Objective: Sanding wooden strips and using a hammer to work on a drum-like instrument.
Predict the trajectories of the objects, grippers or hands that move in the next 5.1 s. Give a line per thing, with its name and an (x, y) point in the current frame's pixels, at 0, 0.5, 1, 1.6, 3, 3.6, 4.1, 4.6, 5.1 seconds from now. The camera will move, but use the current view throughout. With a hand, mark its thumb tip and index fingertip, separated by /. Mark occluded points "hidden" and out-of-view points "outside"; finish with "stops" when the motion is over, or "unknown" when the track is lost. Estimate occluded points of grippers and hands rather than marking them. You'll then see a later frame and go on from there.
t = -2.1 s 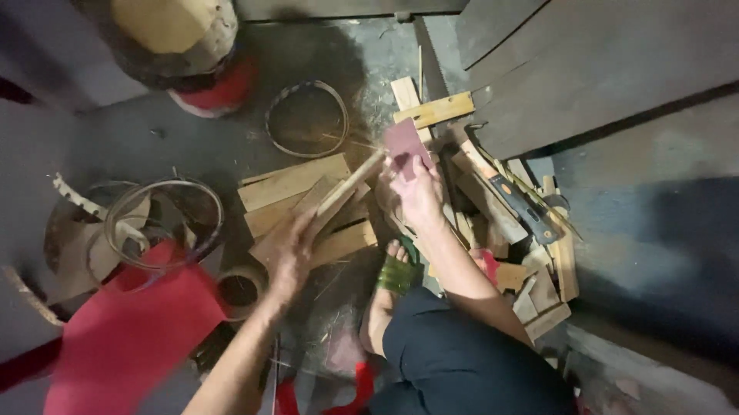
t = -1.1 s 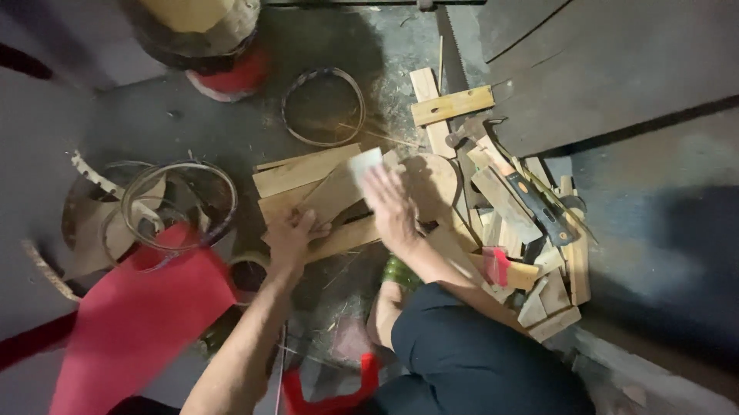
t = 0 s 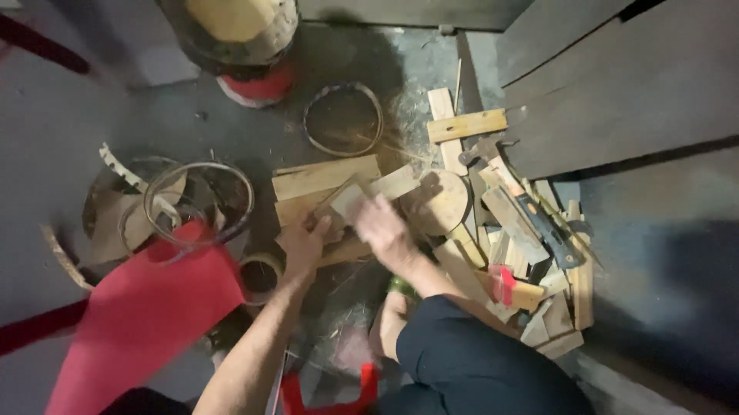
maroon sandpaper piece: (350, 202) (380, 179) (422, 175) (417, 188) (418, 199) hidden hidden hidden hidden
wide pale wooden strip: (333, 204) (344, 204) (331, 172) (294, 172) (292, 150) stops
red drum with hide ends: (240, 46) (240, 46) (240, 46) (240, 46) (240, 46) (242, 27) (236, 27) (256, 18) (259, 10)
left hand: (332, 215)/(318, 207) (330, 221)/(324, 211) (287, 206)/(281, 200) (276, 216)/(262, 205) (223, 135)/(220, 132) (217, 87)/(222, 87) (224, 88)/(231, 86) (246, 96)/(239, 87) (227, 72)/(242, 63)
right hand: (354, 218)/(351, 214) (386, 197)/(372, 187) (430, 194)/(423, 182) (430, 206)/(424, 194) (402, 191)/(396, 159) (293, 25)/(294, 48) (275, 16)/(270, 29) outside (366, 6)/outside

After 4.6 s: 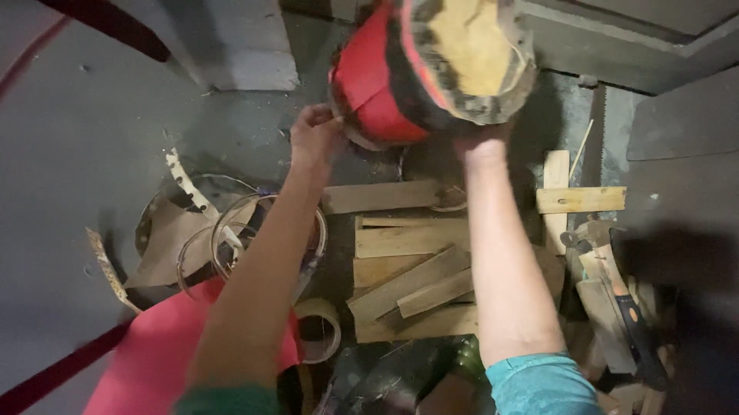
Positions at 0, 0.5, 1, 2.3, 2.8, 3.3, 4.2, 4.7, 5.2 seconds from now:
red drum with hide ends: (425, 71) (445, 73) (419, 98) (392, 92) (377, 105) (370, 119) (392, 118) (374, 114) (330, 124)
left hand: (343, 120)/(335, 106) (339, 100)/(356, 90) (321, 86)/(342, 94) (309, 113)/(328, 124) outside (360, 31)/(371, 11) (387, 60)/(362, 4) (409, 87)/outside (300, 75)/(253, 16)
right hand: (520, 57)/(470, 29) (559, 73)/(511, 41) (503, 94)/(482, 82) (478, 56)/(473, 32) (453, 65)/(452, 39) (365, 117)/(357, 80) (469, 146)/(482, 141) (416, 120)/(401, 124) (418, 115)/(383, 101)

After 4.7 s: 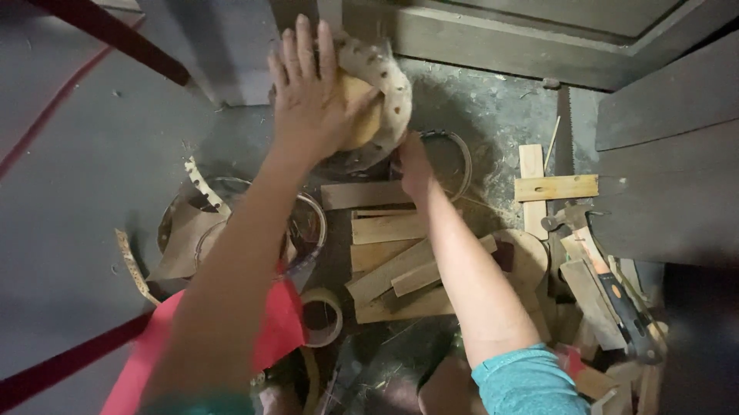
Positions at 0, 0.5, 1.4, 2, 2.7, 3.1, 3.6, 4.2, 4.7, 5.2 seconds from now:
red drum with hide ends: (352, 110) (315, 117) (395, 60) (391, 63) (379, 58) (377, 66) (382, 65) (381, 63) (384, 63) (397, 120)
left hand: (381, 88)/(322, 23) (289, 79)/(253, 39) (302, 86)/(329, 73) (314, 100)/(324, 111) (337, 22)/(327, 12) (336, 31)/(337, 17) (344, 38)/(322, 12) (321, 84)/(349, 81) (298, 90)/(325, 96) (301, 200)/(307, 196)
right hand: (397, 122)/(385, 128) (396, 117)/(366, 108) (357, 127)/(393, 68) (361, 103)/(377, 48) outside (407, 6)/outside (417, 41)/outside (438, 29)/(432, 10) (458, 32)/(452, 20) (564, 196)/(554, 175)

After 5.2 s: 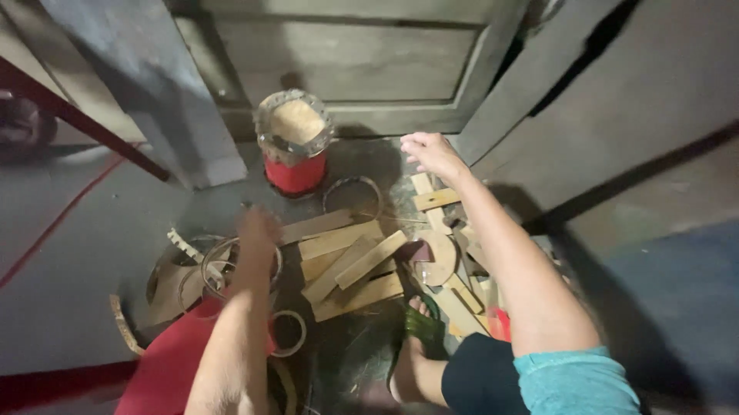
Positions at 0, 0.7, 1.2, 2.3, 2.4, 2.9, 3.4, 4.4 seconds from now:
maroon sandpaper piece: (418, 250) (418, 250) (410, 222) (357, 238) (392, 220) (434, 219) (432, 229) (440, 229)
narrow wooden strip: (371, 259) (371, 259) (373, 223) (383, 234) (367, 242) (398, 246) (408, 265) (392, 296)
left hand: (259, 204)/(265, 206) (333, 266)/(326, 255) (351, 245)/(339, 234) (363, 246)/(359, 243) (350, 247)/(348, 243) (369, 257)/(369, 255) (385, 286)/(389, 285) (347, 266)/(327, 257)
right hand: (405, 146)/(402, 140) (412, 218)/(410, 212) (409, 218)/(428, 217) (359, 257)/(354, 260) (376, 246)/(370, 245) (428, 228)/(428, 218) (443, 227)/(444, 232) (452, 230)/(460, 237)

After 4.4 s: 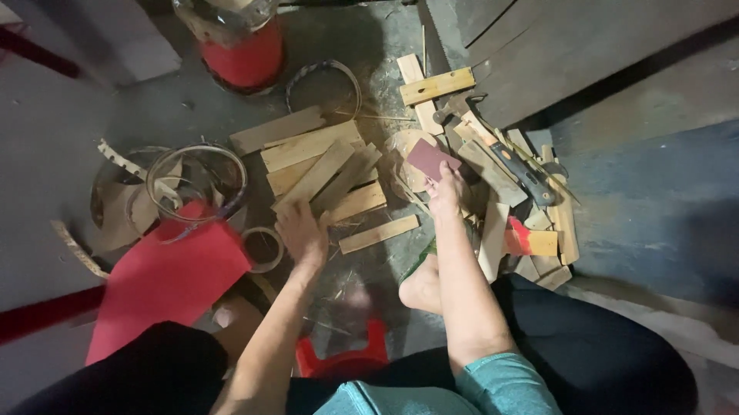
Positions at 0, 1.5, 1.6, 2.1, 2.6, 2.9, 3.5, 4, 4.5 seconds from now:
maroon sandpaper piece: (432, 159) (495, 164) (458, 177) (370, 176) (351, 199) (321, 211) (410, 168) (397, 177) (336, 214)
yellowish wooden strip: hidden (448, 181) (417, 213) (343, 228) (339, 225) (348, 222) (365, 205) (355, 215) (352, 217)
left hand: (327, 211)/(304, 202) (365, 185)/(346, 164) (353, 182)/(364, 179) (308, 232)/(303, 222) (305, 230)/(300, 221) (310, 226)/(307, 217) (342, 234)/(351, 222) (337, 234)/(330, 223) (332, 227)/(323, 215)
right hand: (446, 160)/(454, 167) (499, 182)/(506, 181) (452, 186)/(458, 176) (388, 196)/(381, 178) (358, 217)/(345, 208) (334, 232)/(320, 228) (415, 179)/(426, 181) (403, 188)/(414, 189) (338, 239)/(325, 229)

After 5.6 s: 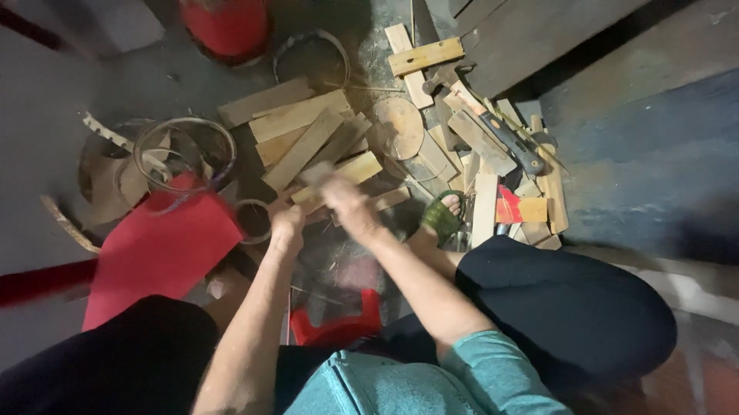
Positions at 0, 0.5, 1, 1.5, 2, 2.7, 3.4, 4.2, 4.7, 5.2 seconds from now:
maroon sandpaper piece: (318, 175) (361, 155) (358, 142) (366, 146) (369, 130) (313, 170) (321, 166) (364, 135) (342, 167) (346, 165)
yellowish wooden strip: (338, 181) (331, 185) (334, 196) (347, 161) (330, 181) (330, 181) (326, 184) (337, 180) (332, 184) (325, 189)
left hand: (311, 200)/(306, 182) (315, 195)/(307, 179) (298, 195)/(302, 168) (356, 187)/(326, 175) (325, 194)/(323, 188) (313, 196)/(312, 183) (309, 195)/(310, 182) (302, 196)/(298, 182) (305, 211)/(294, 196) (310, 197)/(309, 192)
right hand: (333, 199)/(322, 193) (359, 173)/(349, 158) (366, 148)/(357, 138) (351, 142)/(371, 149) (371, 155)/(367, 139) (324, 193)/(316, 189) (334, 185)/(327, 184) (376, 154)/(369, 141) (362, 181)/(353, 166) (351, 186)/(343, 178)

